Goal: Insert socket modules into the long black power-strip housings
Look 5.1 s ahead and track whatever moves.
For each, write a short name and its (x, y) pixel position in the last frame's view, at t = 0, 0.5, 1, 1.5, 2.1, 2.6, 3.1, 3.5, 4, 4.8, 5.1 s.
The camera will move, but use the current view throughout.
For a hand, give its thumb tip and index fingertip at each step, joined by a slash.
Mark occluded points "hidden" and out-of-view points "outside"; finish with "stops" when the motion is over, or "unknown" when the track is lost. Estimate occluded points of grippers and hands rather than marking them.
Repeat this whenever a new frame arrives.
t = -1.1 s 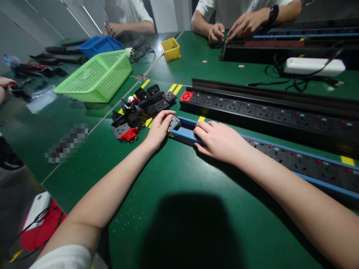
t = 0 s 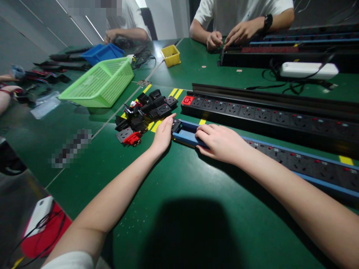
black socket module: (176, 126) (176, 125) (179, 128) (182, 129) (184, 129) (191, 132) (192, 134) (191, 134) (193, 133) hidden hidden
left hand: (171, 118)/(177, 114) (171, 118)/(176, 119) (177, 122)/(178, 117) (181, 125)/(179, 124) (181, 125)/(175, 132) (181, 125)/(183, 131) (171, 120)/(173, 124) (171, 121)/(172, 124) (172, 120)/(174, 125) (180, 127)/(181, 130) (174, 124)/(173, 118)
right hand: (199, 145)/(199, 139) (199, 145)/(200, 139) (200, 145)/(200, 127) (200, 146)/(202, 126) (201, 145)/(200, 117) (200, 145)/(188, 123) (198, 150)/(185, 123) (201, 150)/(186, 131) (202, 143)/(190, 133) (201, 145)/(197, 136) (200, 146)/(197, 137)

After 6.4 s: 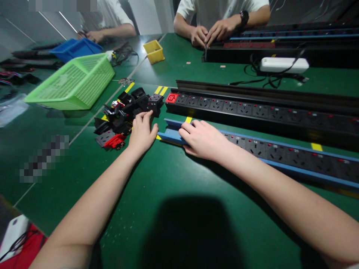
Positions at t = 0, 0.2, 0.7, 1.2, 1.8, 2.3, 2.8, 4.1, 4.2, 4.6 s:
black socket module: (149, 109) (149, 109) (149, 109) (146, 112) (148, 114) (147, 113) (155, 118) (154, 125) stops
left hand: (157, 126)/(153, 112) (157, 126)/(154, 110) (159, 125)/(160, 111) (158, 126)/(159, 116) (153, 124)/(157, 120) (154, 122)/(143, 107) (164, 127)/(159, 110) (154, 117)/(161, 119) stops

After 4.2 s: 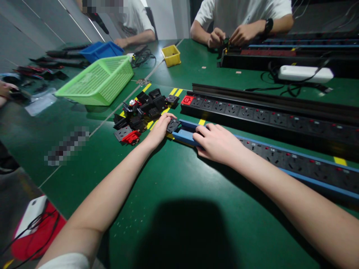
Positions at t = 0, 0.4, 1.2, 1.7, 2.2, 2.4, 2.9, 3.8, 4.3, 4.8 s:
black socket module: (173, 125) (173, 124) (178, 126) (179, 126) (182, 128) (182, 128) (192, 132) (192, 134) hidden hidden
left hand: (170, 117)/(175, 120) (169, 116)/(174, 118) (176, 122)/(178, 115) (177, 123)/(177, 114) (180, 127)/(182, 118) (182, 127)/(174, 131) (182, 128)/(182, 136) (169, 122)/(164, 122) (168, 121)/(165, 121) (170, 114)/(168, 112)
right hand: (198, 146)/(198, 141) (199, 146)/(197, 139) (199, 146)/(199, 121) (199, 146)/(198, 122) (199, 146)/(198, 123) (199, 146)/(198, 122) (198, 145)/(192, 119) (199, 144)/(183, 128) (198, 142)/(189, 134) (198, 142)/(192, 135)

